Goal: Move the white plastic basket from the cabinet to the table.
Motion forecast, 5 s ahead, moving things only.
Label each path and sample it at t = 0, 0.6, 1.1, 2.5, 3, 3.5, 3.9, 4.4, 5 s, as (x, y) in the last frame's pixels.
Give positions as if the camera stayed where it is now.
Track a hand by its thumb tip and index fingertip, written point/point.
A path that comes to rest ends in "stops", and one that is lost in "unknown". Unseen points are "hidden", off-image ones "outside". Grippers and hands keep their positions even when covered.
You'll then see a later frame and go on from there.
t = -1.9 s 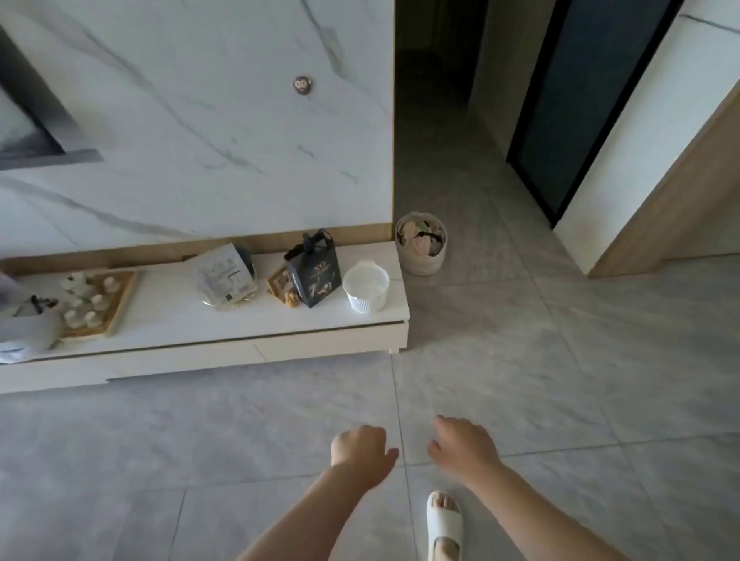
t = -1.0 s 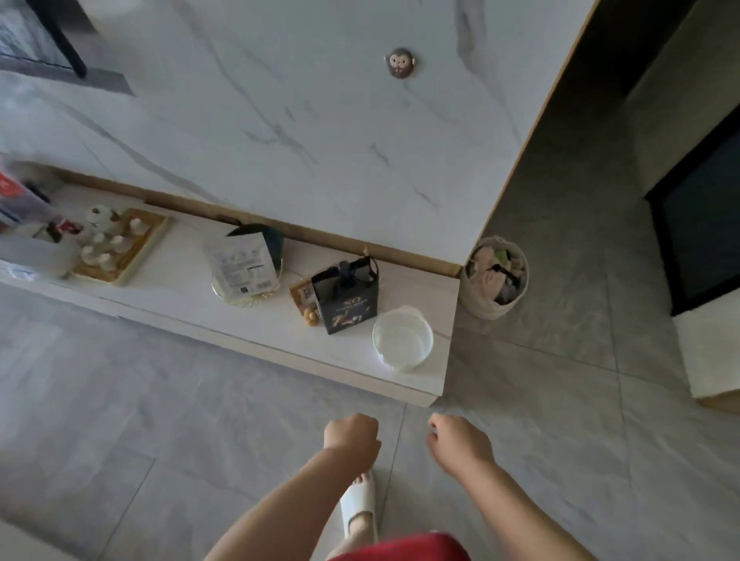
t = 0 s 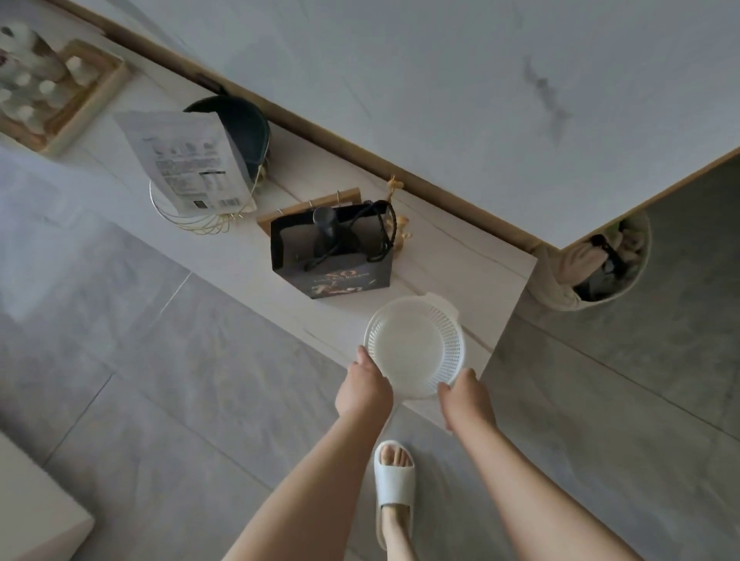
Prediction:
white plastic basket: (414, 346) (380, 356) (168, 414) outside outside outside outside outside outside
left hand: (377, 374)/(359, 345) (337, 399)/(329, 385) (89, 520)/(78, 518) outside outside outside outside outside outside
right hand: (444, 382)/(455, 383) (426, 383)/(426, 375) (214, 434)/(218, 420) outside outside outside outside outside outside

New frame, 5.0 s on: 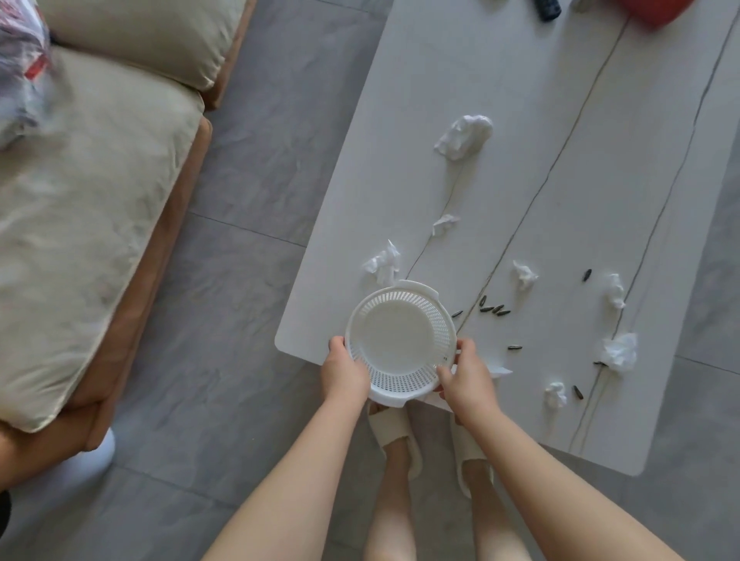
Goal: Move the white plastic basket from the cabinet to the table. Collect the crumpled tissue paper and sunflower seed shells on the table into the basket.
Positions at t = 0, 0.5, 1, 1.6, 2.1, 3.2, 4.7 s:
long crumpled tissue: (495, 371) (495, 371) (495, 371) (491, 371) (501, 365) (411, 343) hidden
small crumpled tissue ball: (556, 394) (556, 394) (556, 394) (546, 391) (517, 369) (438, 340) hidden
small crumpled tissue: (525, 274) (525, 274) (525, 274) (525, 274) (525, 274) (525, 274) (408, 325)
wide crumpled tissue: (620, 352) (620, 352) (620, 352) (620, 352) (620, 352) (620, 352) (479, 320)
left hand: (350, 358)/(353, 346) (363, 358)/(338, 325) (523, 363)/(526, 333) (482, 379)/(481, 365) (487, 350)/(490, 351) (533, 314)/(528, 300) (398, 318)/(404, 312)
right hand: (439, 363)/(446, 347) (473, 365)/(476, 362) (567, 405)/(569, 390) (552, 400)/(542, 380) (523, 368)/(517, 359) (609, 370)/(607, 352) (487, 323)/(484, 326)

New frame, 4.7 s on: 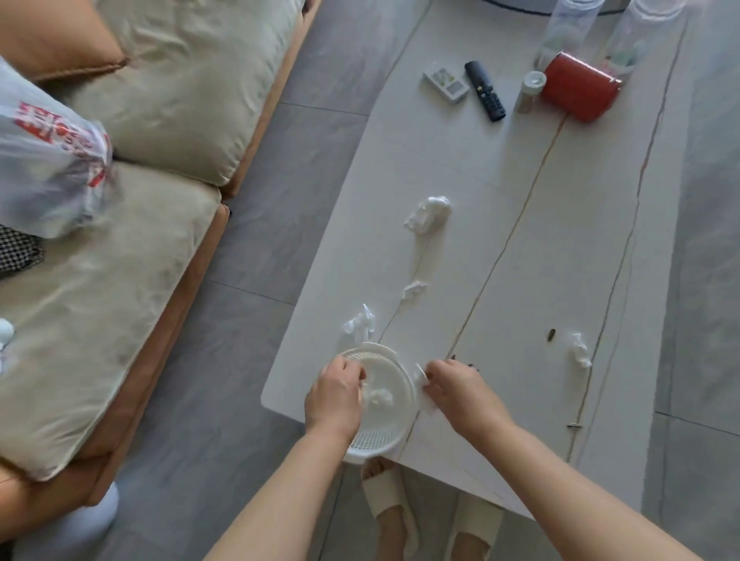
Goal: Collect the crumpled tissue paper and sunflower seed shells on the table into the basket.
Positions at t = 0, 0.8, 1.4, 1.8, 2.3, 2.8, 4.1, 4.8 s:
narrow twisted tissue: (579, 349) (579, 349) (558, 349) (544, 348) (433, 349) hidden hidden hidden
tiny tissue scrap: (413, 290) (413, 290) (413, 290) (425, 309) (392, 356) hidden hidden hidden
pointed crumpled tissue: (360, 323) (360, 323) (360, 323) (360, 323) (360, 323) (360, 323) (377, 293) (372, 296)
large crumpled tissue: (428, 215) (428, 215) (428, 215) (428, 215) (428, 215) (428, 215) (428, 215) (405, 283)
left hand: (352, 376)/(359, 370) (406, 347)/(393, 328) (436, 311)/(426, 274) (421, 306)/(421, 303) (401, 333)/(388, 335) (356, 364)/(350, 347) (375, 285)/(373, 286) (370, 287)/(369, 291)
right hand: (428, 380)/(428, 382) (471, 361)/(482, 345) (559, 365)/(575, 333) (545, 348)/(543, 345) (425, 358)/(423, 346) (388, 371)/(388, 347) (428, 238)/(431, 209) (416, 279)/(413, 276)

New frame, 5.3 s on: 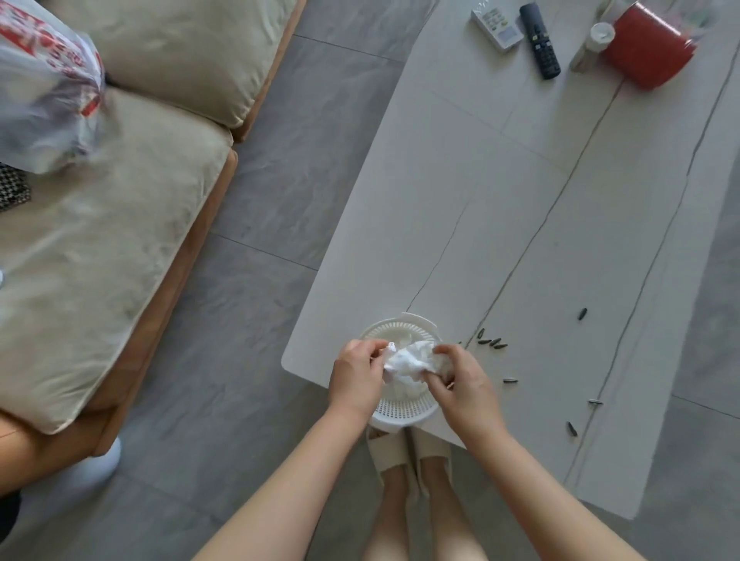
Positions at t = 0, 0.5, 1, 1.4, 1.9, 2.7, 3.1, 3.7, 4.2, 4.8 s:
bunch of sunflower seed shells: (490, 340) (490, 340) (490, 340) (495, 343) (528, 339) (513, 345) (515, 348) (535, 365) (526, 378) (520, 382)
left hand: (381, 350)/(386, 341) (423, 365)/(426, 344) (498, 360)/(489, 334) (488, 359)/(474, 323) (509, 335)/(498, 303) (477, 361)/(456, 332) (539, 384)/(514, 348) (548, 380)/(529, 345) (524, 403)/(514, 368) (514, 380)/(512, 347)
right hand: (424, 371)/(431, 348) (485, 400)/(488, 367) (609, 382)/(603, 361) (583, 332)/(578, 298) (571, 305)/(554, 273) (546, 333)/(528, 299) (554, 393)/(540, 356) (553, 411)/(556, 372) (531, 417)/(546, 386) (532, 383)/(541, 355)

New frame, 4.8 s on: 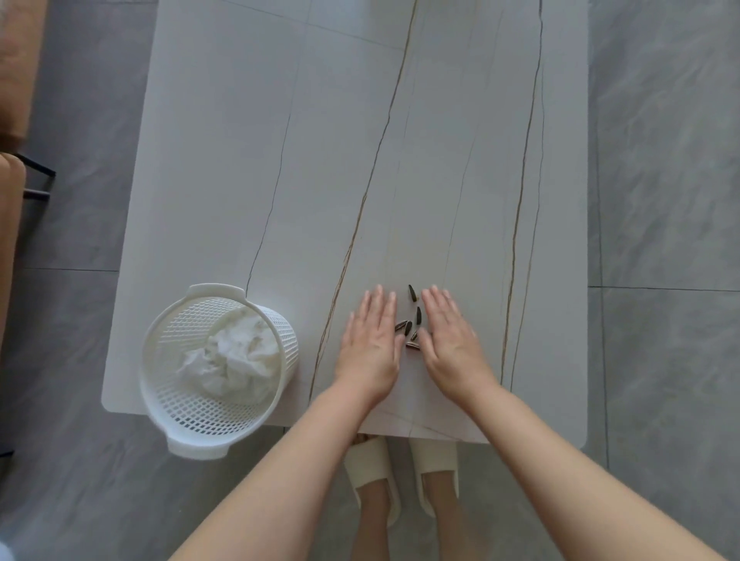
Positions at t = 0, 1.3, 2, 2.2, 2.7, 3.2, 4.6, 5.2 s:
bunch of sunflower seed shells: (410, 327) (425, 340) (395, 322) (327, 324) (250, 320) (237, 322) stops
sunflower seed shell: hidden hidden hidden hidden (394, 316) (394, 316) (409, 355) (400, 348)
left hand: (399, 328)/(388, 286) (410, 342)/(411, 325) (384, 322)/(387, 314) (302, 327)/(307, 316) (193, 343)/(196, 326) (369, 317)/(368, 308) (401, 359)/(396, 349) (395, 345)/(390, 339)
right hand: (419, 324)/(424, 285) (426, 344)/(419, 330) (396, 324)/(393, 323) (315, 323)/(310, 320) (236, 339)/(224, 323) (435, 308)/(424, 299) (415, 358)/(405, 341) (418, 352)/(415, 349)

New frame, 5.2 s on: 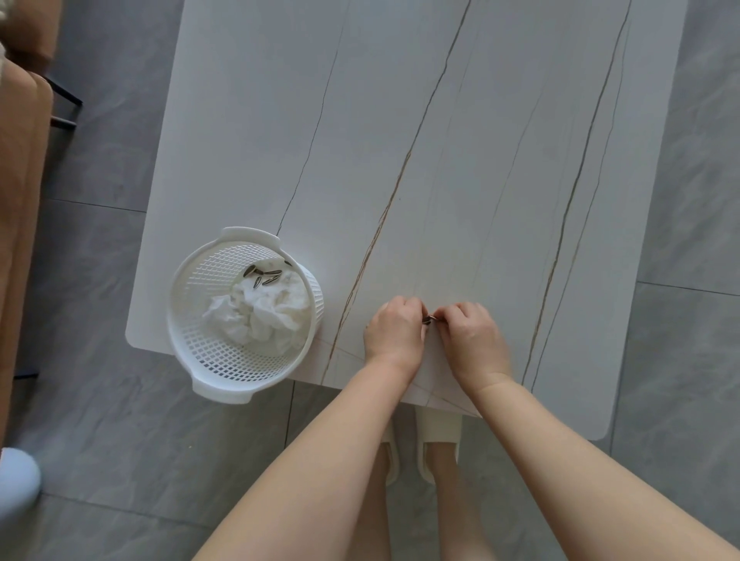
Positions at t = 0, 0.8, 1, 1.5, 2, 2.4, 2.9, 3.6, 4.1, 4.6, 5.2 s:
sunflower seed shell: (428, 319) (415, 319) (352, 296) (223, 287) hidden hidden hidden hidden hidden hidden hidden
sunflower seed shell: hidden (428, 307) (368, 288) (254, 293) hidden hidden hidden hidden hidden hidden hidden
sunflower seed shell: (413, 328) (413, 328) (413, 328) (413, 328) (413, 328) (420, 317) (420, 317) (344, 287) (331, 292) (309, 296) hidden
left hand: (423, 315)/(418, 309) (401, 307)/(400, 303) (352, 294)/(355, 290) (208, 304)/(213, 281) (409, 311)/(409, 304) (420, 314)/(412, 301) (415, 312)/(408, 307) (348, 279)/(343, 275) (337, 288)/(334, 286) (315, 294)/(312, 291) (169, 328)/(163, 296)
right hand: (445, 325)/(443, 322) (429, 308)/(436, 309) (365, 290)/(375, 288) (258, 291)/(265, 291) (460, 319)/(461, 313) (442, 323)/(443, 318) (449, 317)/(443, 311) (449, 310)/(450, 308) (441, 319)/(445, 320) (386, 292)/(388, 293) (293, 281)/(290, 282)

